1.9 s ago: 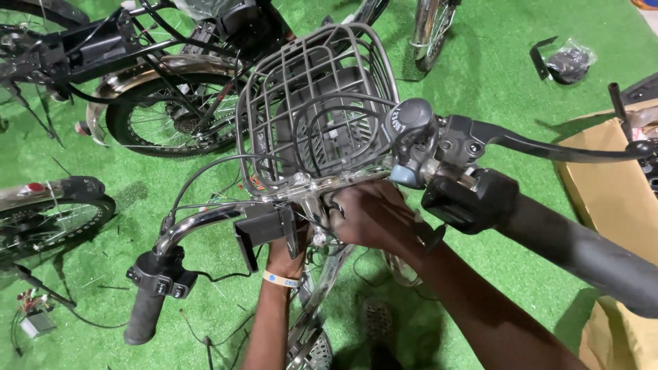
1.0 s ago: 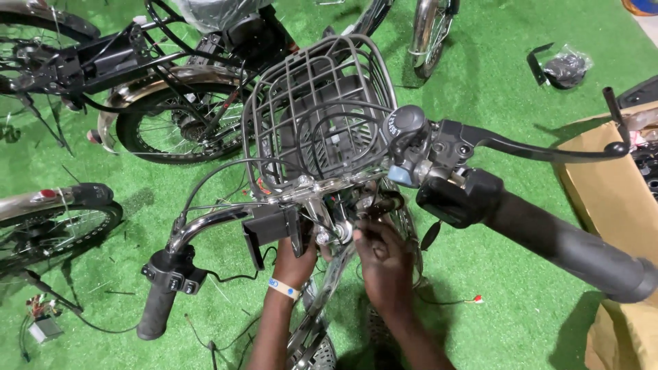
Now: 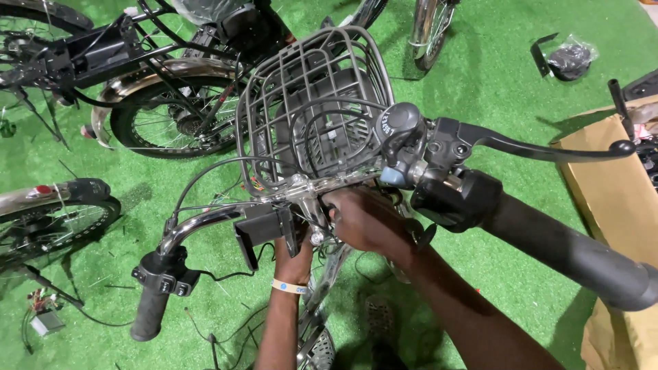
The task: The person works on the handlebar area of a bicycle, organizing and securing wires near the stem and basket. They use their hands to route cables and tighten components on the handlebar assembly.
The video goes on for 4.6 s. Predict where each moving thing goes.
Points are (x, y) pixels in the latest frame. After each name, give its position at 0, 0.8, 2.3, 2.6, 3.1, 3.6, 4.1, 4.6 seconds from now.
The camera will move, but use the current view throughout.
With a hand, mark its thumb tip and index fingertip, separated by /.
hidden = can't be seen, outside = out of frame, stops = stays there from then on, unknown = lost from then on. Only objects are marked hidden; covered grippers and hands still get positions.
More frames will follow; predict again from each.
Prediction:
left hand: (308, 234)/(300, 217) (315, 226)/(299, 210) (328, 227)/(320, 220) (316, 220)/(320, 223) (319, 235)/(311, 225) (309, 239)/(303, 228) (313, 227)/(297, 212) (309, 224)/(312, 247)
right hand: (329, 220)/(324, 211) (340, 243)/(332, 222) (335, 234)/(336, 238) (337, 237)/(326, 228) (326, 236)/(308, 211) (339, 225)/(330, 213) (348, 227)/(342, 224) (358, 250)/(360, 244)

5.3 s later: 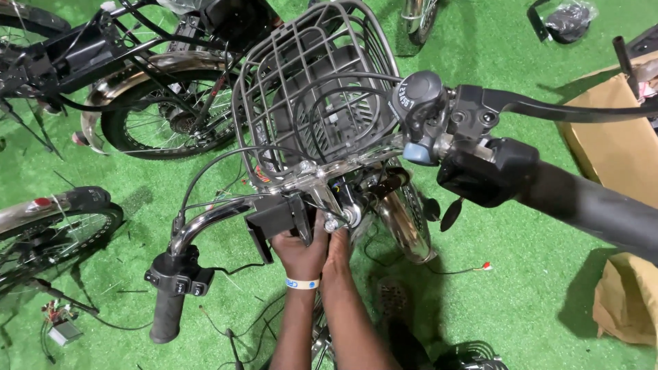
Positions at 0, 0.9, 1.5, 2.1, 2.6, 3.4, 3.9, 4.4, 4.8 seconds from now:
black cable bundle: hidden hidden hidden hidden (316, 260) (350, 248) (336, 289) (350, 279) (346, 290)
left hand: (322, 211)/(306, 248) (318, 225)/(315, 212) (323, 221)/(311, 216) (293, 245)/(296, 233) (334, 248)/(317, 243) (348, 331)/(350, 325) (311, 230)/(291, 203) (327, 235)/(315, 215) (303, 212)/(290, 197)
right hand: (320, 238)/(319, 237) (358, 224)/(358, 221) (325, 228)/(325, 222) (322, 227)/(321, 221) (333, 264)/(332, 266) (345, 261)/(341, 262) (359, 305)/(346, 292) (353, 320)/(364, 323) (357, 327)/(355, 308)

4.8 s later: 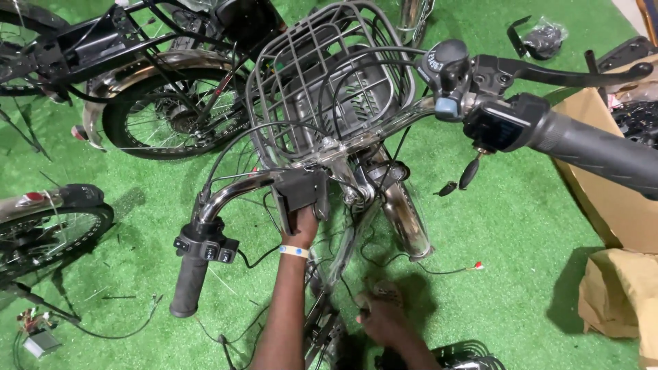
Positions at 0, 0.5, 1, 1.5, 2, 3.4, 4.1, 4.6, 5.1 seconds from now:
black cable bundle: (347, 283) (312, 227) (304, 234) (318, 238) (301, 239) (335, 245) (346, 220) (355, 233) (328, 226)
left hand: (310, 200)/(297, 186) (308, 229)/(295, 224) (290, 229)/(281, 219) (313, 206)/(313, 193) (283, 226)/(272, 225) (346, 249)/(334, 244) (351, 317)/(355, 303) (333, 195)/(332, 200) (303, 235)/(306, 219)
right hand: (359, 318)/(356, 301) (335, 219)/(343, 207) (336, 196)/(343, 203) (340, 215)/(334, 211) (351, 263)/(352, 296) outside (349, 229)/(346, 211) (366, 252)/(366, 251) (325, 233)/(329, 219)

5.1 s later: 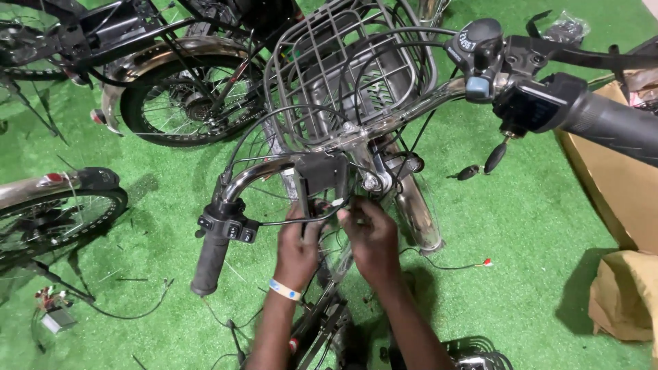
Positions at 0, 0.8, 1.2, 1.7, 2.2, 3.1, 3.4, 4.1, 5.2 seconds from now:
black cable bundle: (344, 211) (352, 223) (347, 229) (354, 228) (350, 239) (341, 257) (340, 248) (338, 255) (346, 259)
left hand: (318, 219)/(322, 202) (342, 210)/(340, 212) (326, 192)/(327, 193) (345, 207)/(347, 200) (347, 240)/(345, 228) (336, 256)/(346, 255) (327, 255)/(329, 248) (336, 259)/(336, 246) (346, 263)/(347, 249)
right hand: (341, 216)/(345, 204) (363, 237)/(359, 235) (395, 241)/(387, 243) (367, 265)/(386, 243) (365, 242)/(365, 234) (352, 249)/(352, 245) (354, 248)/(357, 252) (357, 268)/(358, 272) (367, 268)/(363, 266)

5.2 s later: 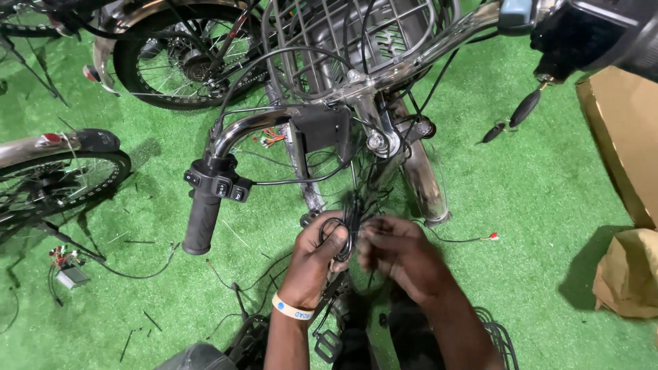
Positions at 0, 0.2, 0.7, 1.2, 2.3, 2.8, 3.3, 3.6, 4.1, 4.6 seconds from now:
black cable bundle: (347, 226) (348, 221) (314, 210) (312, 237) (288, 233) (340, 200) (345, 189) (335, 195) (380, 130) (376, 125)
left hand: (347, 230)/(350, 215) (348, 227)/(348, 210) (293, 223)/(297, 211) (287, 229)/(282, 218) (255, 226)/(243, 226) (339, 232)/(337, 203) (352, 181)/(359, 188) (352, 177)/(328, 154) (353, 142)/(337, 139) (352, 134)/(322, 129)
right hand: (370, 236)/(366, 234) (363, 244)/(362, 248) (370, 221)/(389, 199) (359, 253)/(362, 258) (359, 270)/(350, 243) (355, 205)/(345, 184) (351, 194)/(344, 181) (362, 192)/(354, 181) (396, 118)/(389, 112) (378, 123)/(387, 124)

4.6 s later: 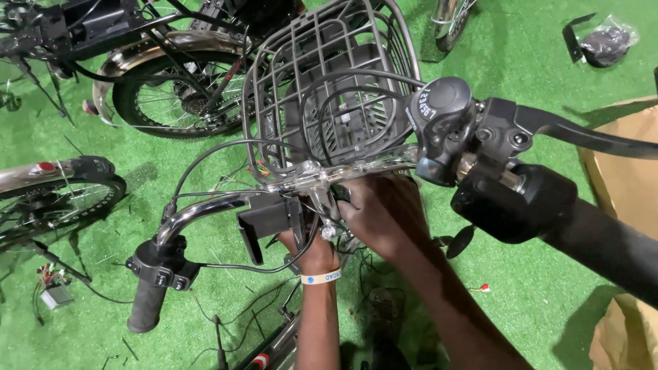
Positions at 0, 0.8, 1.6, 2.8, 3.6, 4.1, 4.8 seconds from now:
black cable bundle: (339, 195) (349, 190) (351, 187) (346, 191) (357, 191) (353, 192) (352, 189)
left hand: (318, 199)/(289, 191) (312, 197)/(298, 192) (317, 215)/(317, 213) (320, 210)/(299, 216) (319, 225)/(311, 219) (322, 221)/(309, 206) (332, 222)/(323, 209)
right hand: (337, 200)/(348, 199) (340, 199)/(363, 196) (341, 193)/(361, 195) (350, 192)/(359, 182) (348, 191)/(374, 175) (344, 200)/(360, 190) (329, 208)/(341, 212)

